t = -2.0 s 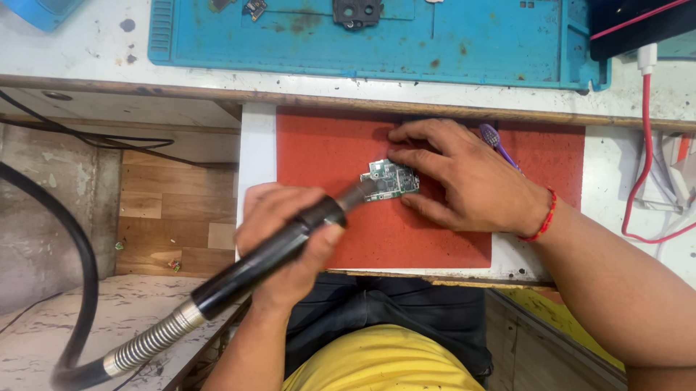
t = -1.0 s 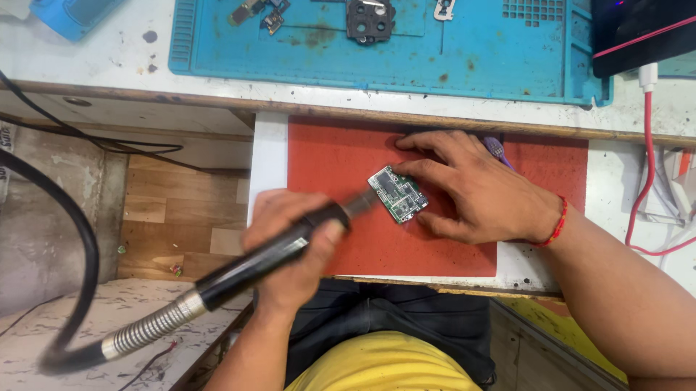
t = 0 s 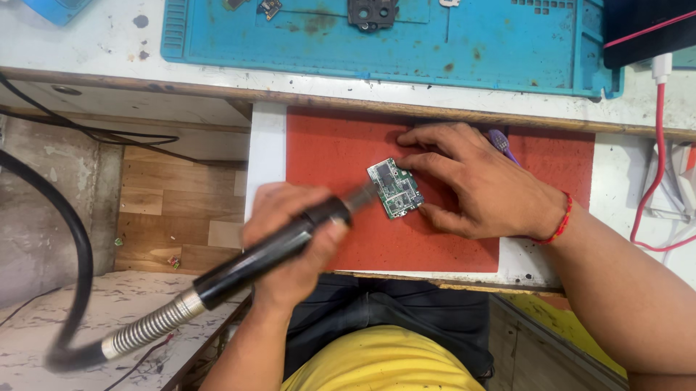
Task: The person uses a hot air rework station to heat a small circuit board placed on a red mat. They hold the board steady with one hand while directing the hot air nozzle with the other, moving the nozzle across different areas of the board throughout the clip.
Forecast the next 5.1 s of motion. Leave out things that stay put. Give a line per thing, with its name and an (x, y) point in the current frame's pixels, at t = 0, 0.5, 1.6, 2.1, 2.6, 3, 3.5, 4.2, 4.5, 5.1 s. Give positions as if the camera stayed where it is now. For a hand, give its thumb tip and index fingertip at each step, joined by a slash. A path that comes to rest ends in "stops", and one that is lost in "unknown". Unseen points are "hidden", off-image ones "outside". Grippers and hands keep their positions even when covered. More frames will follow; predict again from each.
small green circuit board: (395, 188) (395, 190) (394, 190) (397, 190) (397, 192) (411, 180) (400, 174) (398, 186) stops
left hand: (344, 226)/(326, 196) (342, 216)/(320, 188) (356, 243)/(336, 207) (333, 213)/(317, 193) (344, 247)/(334, 215) (336, 219)/(317, 196) (344, 225)/(323, 199) (340, 218)/(322, 195) (337, 221)/(319, 193) (349, 226)/(330, 196)
right hand: (426, 211)/(401, 158) (429, 212)/(400, 160) (423, 213)/(401, 162) (428, 210)/(405, 159) (404, 230)/(394, 157) (426, 204)/(400, 151) (422, 189)/(403, 143) (414, 205)/(404, 150) (421, 202)/(402, 151) (423, 204)/(406, 157)

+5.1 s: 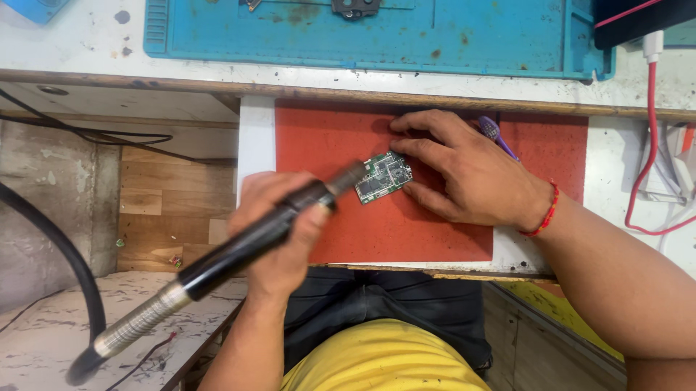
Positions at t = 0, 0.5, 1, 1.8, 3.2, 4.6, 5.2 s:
black hot air gun with hose: (248, 245) (264, 247) (274, 246) (272, 258) (240, 248) (244, 244) (239, 248)
small green circuit board: (383, 177) (383, 184) (383, 174) (380, 176) (388, 173) (395, 175) (401, 178)
left hand: (335, 213)/(317, 185) (350, 227)/(329, 190) (353, 226)/(332, 192) (345, 228)/(328, 197) (318, 209)/(305, 188) (326, 208)/(309, 186) (316, 206)/(303, 185)
right hand: (412, 190)/(393, 143) (415, 196)/(392, 151) (414, 192)/(397, 146) (410, 192)/(393, 143) (410, 192)/(387, 143) (419, 193)/(393, 145) (421, 203)/(400, 146)

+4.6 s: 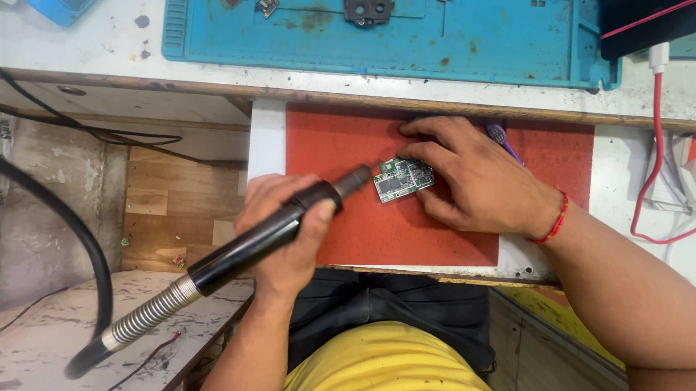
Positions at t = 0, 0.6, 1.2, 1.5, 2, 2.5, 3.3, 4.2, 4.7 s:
black hot air gun with hose: (257, 243) (252, 247) (270, 253) (270, 254) (267, 250) (272, 258) (240, 249) (249, 249) (248, 244)
small green circuit board: (403, 179) (409, 182) (409, 169) (407, 171) (404, 175) (397, 176) (384, 194) (375, 192) (377, 190)
left hand: (337, 210)/(320, 189) (328, 208)/(314, 187) (345, 225)/(326, 197) (342, 223)/(326, 196) (342, 213)/(320, 186) (343, 221)/(321, 189) (308, 223)/(306, 195) (327, 212)/(313, 192) (327, 207)/(313, 188)
right hand: (427, 197)/(403, 150) (429, 207)/(409, 151) (437, 185)/(411, 141) (433, 184)/(408, 140) (428, 190)/(402, 149) (425, 171)/(406, 135) (395, 234)/(396, 148) (405, 202)/(400, 165) (408, 198)/(403, 161)

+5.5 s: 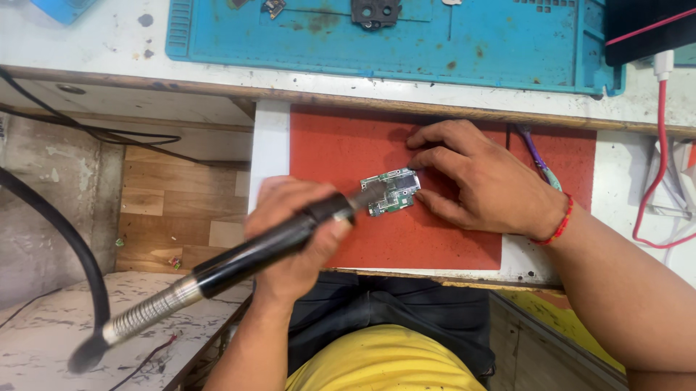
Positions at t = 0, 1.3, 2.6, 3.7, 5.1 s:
black hot air gun with hose: (266, 249) (268, 258) (263, 248) (275, 254) (292, 252)
small green circuit board: (390, 191) (406, 178) (403, 183) (401, 181) hidden
left hand: (353, 231)/(339, 200) (344, 221)/(324, 193) (351, 220)/(334, 193) (356, 233)/(335, 200) (376, 241)/(351, 198)

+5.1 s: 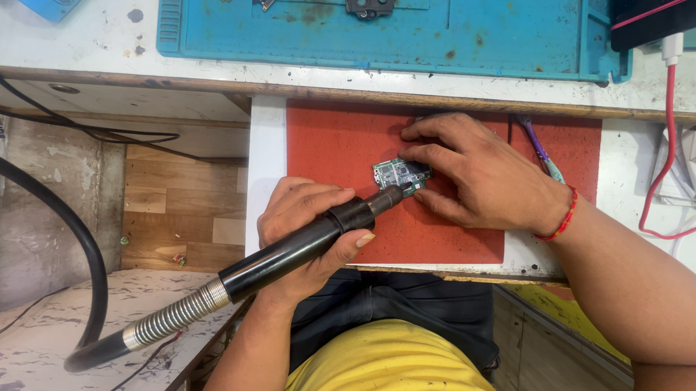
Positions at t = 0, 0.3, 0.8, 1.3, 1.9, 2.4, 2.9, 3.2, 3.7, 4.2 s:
black hot air gun with hose: (290, 252) (281, 256) (278, 259) (288, 265) (284, 254) (302, 259) (279, 252) (283, 246) (277, 244) (288, 258)
left hand: (375, 239)/(349, 197) (366, 234)/(343, 201) (359, 240)/(342, 206) (365, 237)/(342, 202) (372, 237)/(347, 199) (381, 237)/(357, 199) (358, 220)/(335, 189) (369, 225)/(344, 189) (365, 224)/(338, 187) (368, 237)/(347, 198)

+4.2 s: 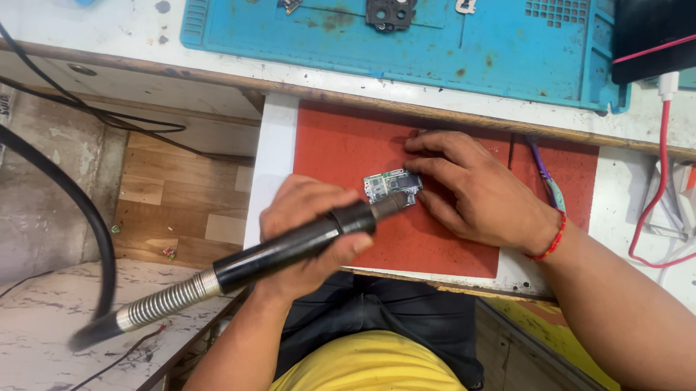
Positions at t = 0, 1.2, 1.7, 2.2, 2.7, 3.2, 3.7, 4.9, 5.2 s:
left hand: (367, 237)/(349, 197) (364, 229)/(346, 190) (362, 228)/(347, 194) (363, 229)/(343, 192) (358, 229)/(339, 192) (358, 224)/(342, 193) stops

